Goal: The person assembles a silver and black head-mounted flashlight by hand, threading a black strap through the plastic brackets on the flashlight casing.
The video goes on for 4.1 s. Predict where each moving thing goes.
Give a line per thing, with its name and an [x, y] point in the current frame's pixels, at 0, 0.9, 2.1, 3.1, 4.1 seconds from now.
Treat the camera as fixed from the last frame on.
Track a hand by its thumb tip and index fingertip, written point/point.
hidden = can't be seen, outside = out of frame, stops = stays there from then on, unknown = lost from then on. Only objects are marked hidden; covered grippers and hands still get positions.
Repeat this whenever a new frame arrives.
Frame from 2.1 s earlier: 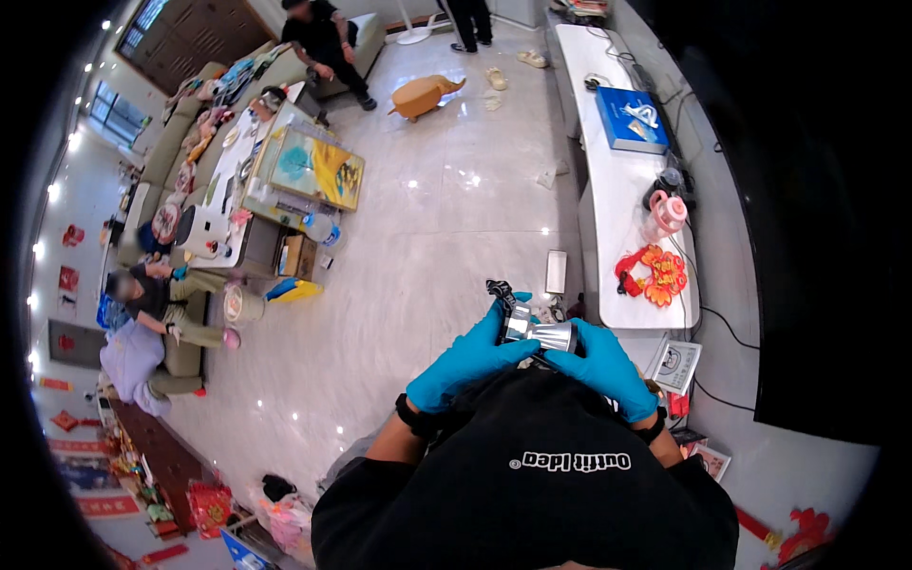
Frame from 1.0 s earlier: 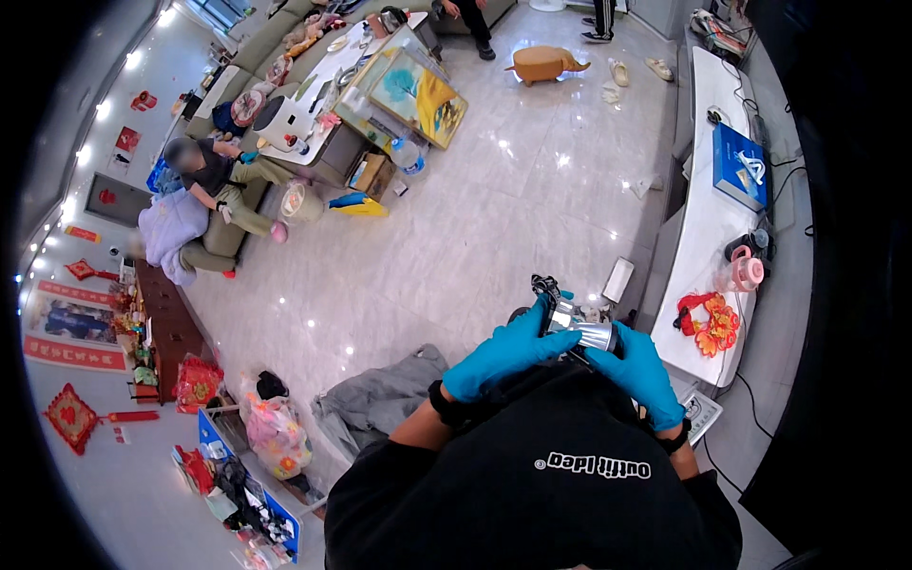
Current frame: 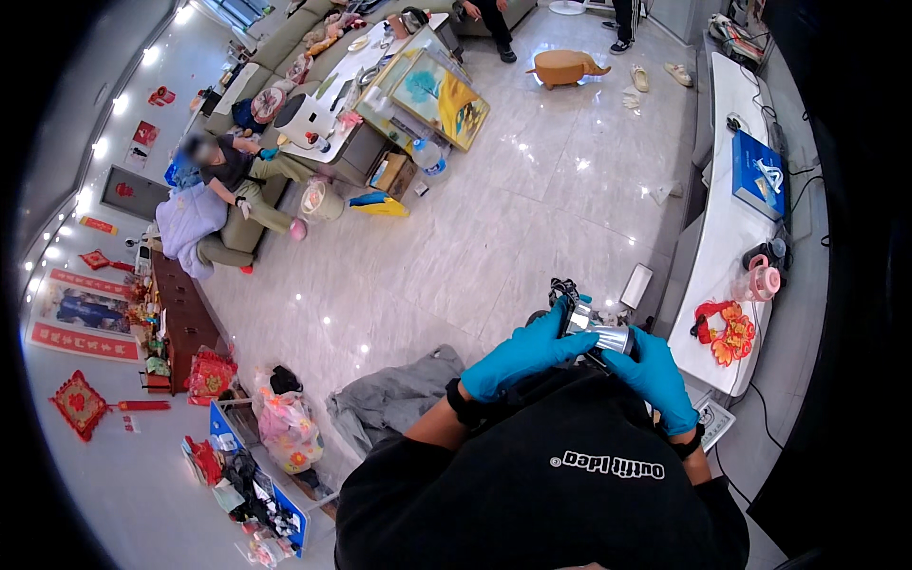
left hand: [592, 336]/[576, 303] [591, 336]/[583, 303] [593, 334]/[581, 305] [586, 338]/[573, 304] [611, 349]/[608, 269]
right hand: [603, 353]/[612, 335] [600, 354]/[615, 341] [601, 353]/[616, 346] [598, 350]/[608, 333] [620, 343]/[629, 330]

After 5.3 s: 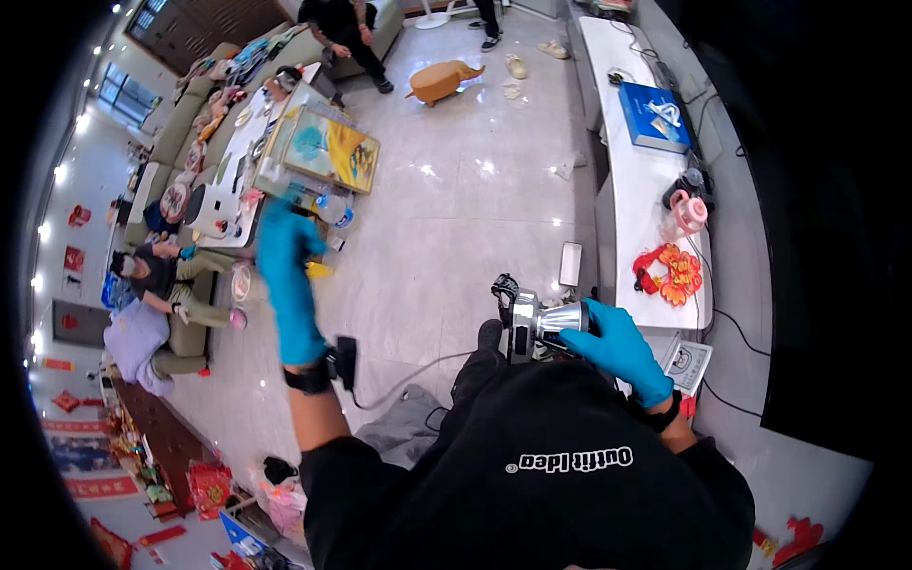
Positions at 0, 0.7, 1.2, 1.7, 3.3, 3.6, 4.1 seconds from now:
silver and black headlamp: [543, 322] [547, 314] [563, 317] [574, 317] [564, 318] [560, 329] [571, 333]
left hand: [295, 218]/[304, 224] [534, 322]/[528, 273] [556, 329]/[549, 277] [566, 327]/[559, 274] [555, 324]/[549, 272] [546, 321]/[554, 281] [521, 278]/[570, 288]
right hand: [561, 336]/[573, 320] [561, 335]/[574, 322] [574, 344]/[586, 328] [582, 345]/[593, 327] [575, 343]/[586, 332] [579, 349]/[581, 329] [612, 343]/[583, 322]

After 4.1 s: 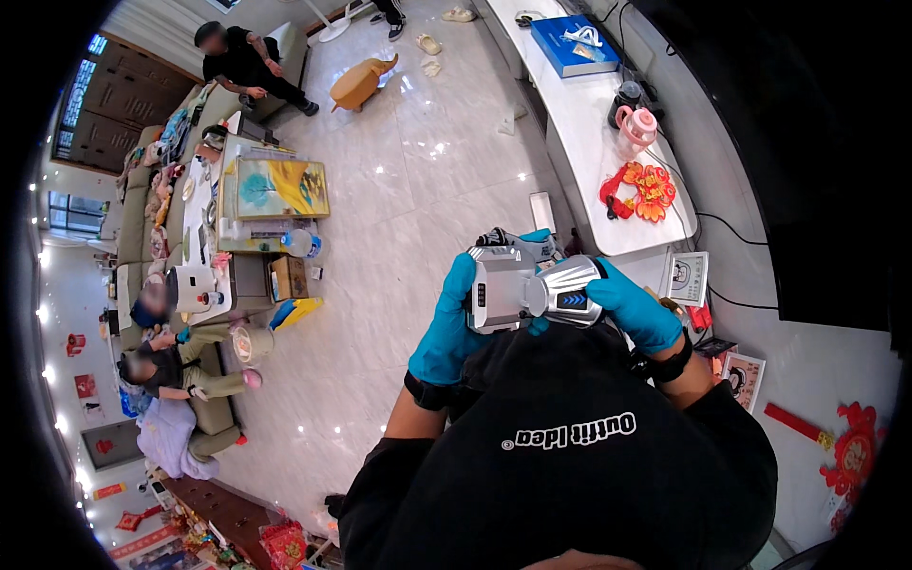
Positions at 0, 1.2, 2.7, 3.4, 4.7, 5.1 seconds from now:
silver and black headlamp: [533, 291] [528, 268] [573, 231] [506, 180] [462, 28] [458, 27]
black strap with buckle: hidden hidden hidden [621, 212] [655, 204] [654, 196]
left hand: [458, 253]/[521, 244] [479, 241]/[502, 221] [565, 274]/[567, 183] [505, 216]/[501, 179] [428, 40]/[485, 26] [426, 54]/[482, 41]
right hand: [578, 288]/[546, 274] [562, 269]/[565, 250] [589, 267]/[608, 205] [619, 222]/[608, 187] [675, 181]/[639, 155] [670, 178]/[633, 153]

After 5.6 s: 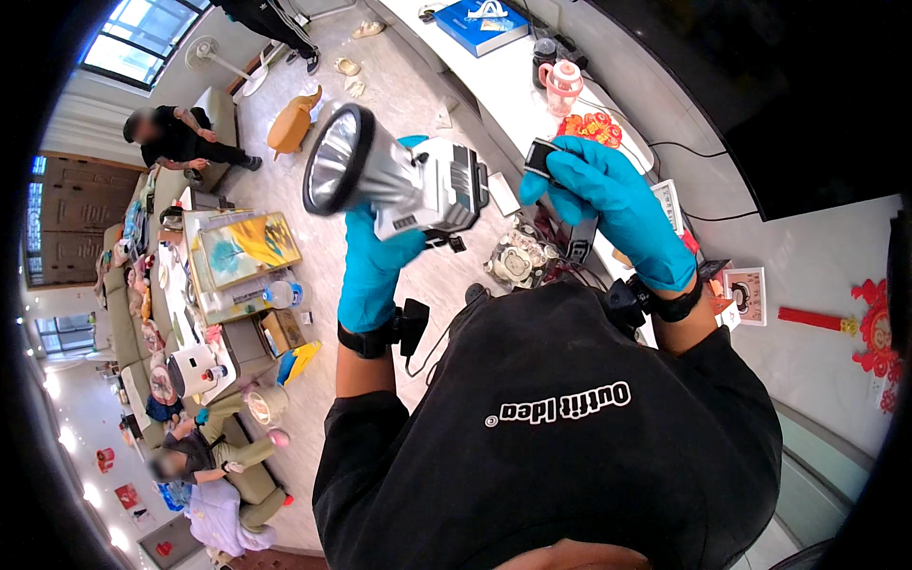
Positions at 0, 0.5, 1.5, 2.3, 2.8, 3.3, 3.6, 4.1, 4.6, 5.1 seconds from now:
silver and black headlamp: [399, 177] [414, 222] [442, 265] [440, 258] [458, 262] [445, 267] [417, 250] [410, 250] [414, 253] [420, 238]
black strap with buckle: [556, 178] [531, 203] [550, 262] [546, 256] [537, 257] [516, 250] [501, 229] [514, 225] stops
left hand: [436, 206]/[411, 151] [450, 258]/[416, 194] [441, 289]/[414, 216] [453, 290]/[437, 207] [463, 307]/[445, 220] [460, 311]/[430, 236] [460, 296]/[424, 221] [461, 295]/[421, 215] [457, 300]/[420, 222] [461, 282]/[422, 220]
right hand: [552, 155]/[526, 166] [535, 186]/[516, 198] [550, 261]/[530, 249] [549, 251]/[531, 246] [536, 253]/[520, 254] [516, 246]/[504, 253] [502, 225]/[491, 233] [510, 249]/[486, 205] [502, 261]/[489, 213] [506, 248]/[496, 214]

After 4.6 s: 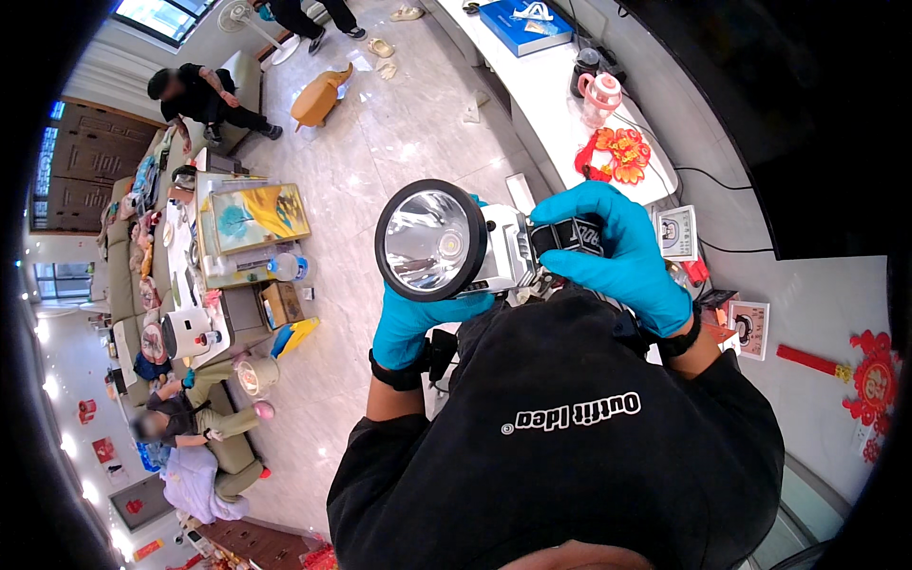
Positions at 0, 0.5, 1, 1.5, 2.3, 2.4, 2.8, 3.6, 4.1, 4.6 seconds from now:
silver and black headlamp: [453, 244] [460, 229] [469, 219] [465, 253] [472, 215] [475, 212] [523, 259] [536, 243] [504, 225] [516, 231]
black strap with buckle: [570, 237] [570, 234] [573, 232] [551, 245] [540, 244] [538, 243] [541, 324] [577, 307] [585, 248] [591, 249]
left hand: [490, 297]/[463, 213] [496, 280]/[463, 211] [487, 270]/[464, 212] [469, 283]/[452, 226] [461, 255]/[456, 212] [455, 247]/[469, 209] [478, 231]/[521, 241] [544, 307]/[542, 203] [536, 271]/[519, 199] [542, 291]/[511, 215]
right hand: [551, 265]/[545, 215] [554, 252]/[551, 218] [556, 245]/[552, 217] [562, 238]/[547, 211] [547, 251]/[546, 227] [547, 253]/[546, 221] [557, 295]/[499, 225] [571, 250]/[540, 197] [591, 262]/[583, 219] [579, 263]/[572, 229]

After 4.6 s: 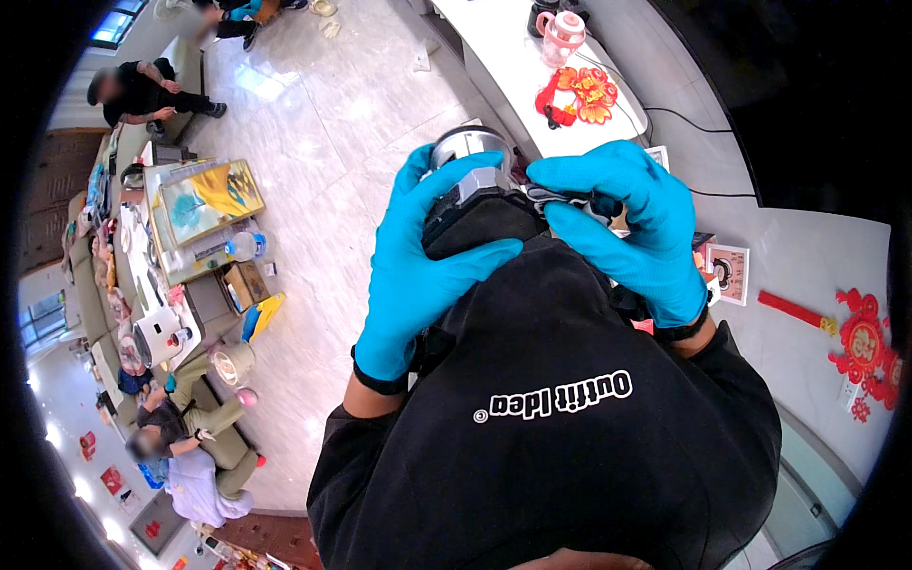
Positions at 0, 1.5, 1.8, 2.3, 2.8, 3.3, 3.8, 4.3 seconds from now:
silver and black headlamp: [475, 182] [508, 288] [511, 317] [510, 319] [509, 317] [508, 315] [508, 312] [507, 306]
black strap with buckle: [570, 201] [541, 224] [520, 262] [516, 260] [520, 254] [512, 258] [515, 252] [508, 256]
left hand: [511, 252]/[467, 164] [507, 244]/[526, 182] [533, 288]/[556, 255] [531, 290]/[554, 258] [533, 283]/[550, 259] [524, 289]/[550, 257] [528, 283]/[547, 253] [526, 281]/[527, 258]
right hand: [555, 219]/[545, 177] [547, 329]/[515, 239] [547, 350]/[513, 268] [546, 352]/[513, 268] [545, 349]/[516, 276] [540, 345]/[516, 272] [539, 342]/[518, 259] [538, 339]/[513, 271]

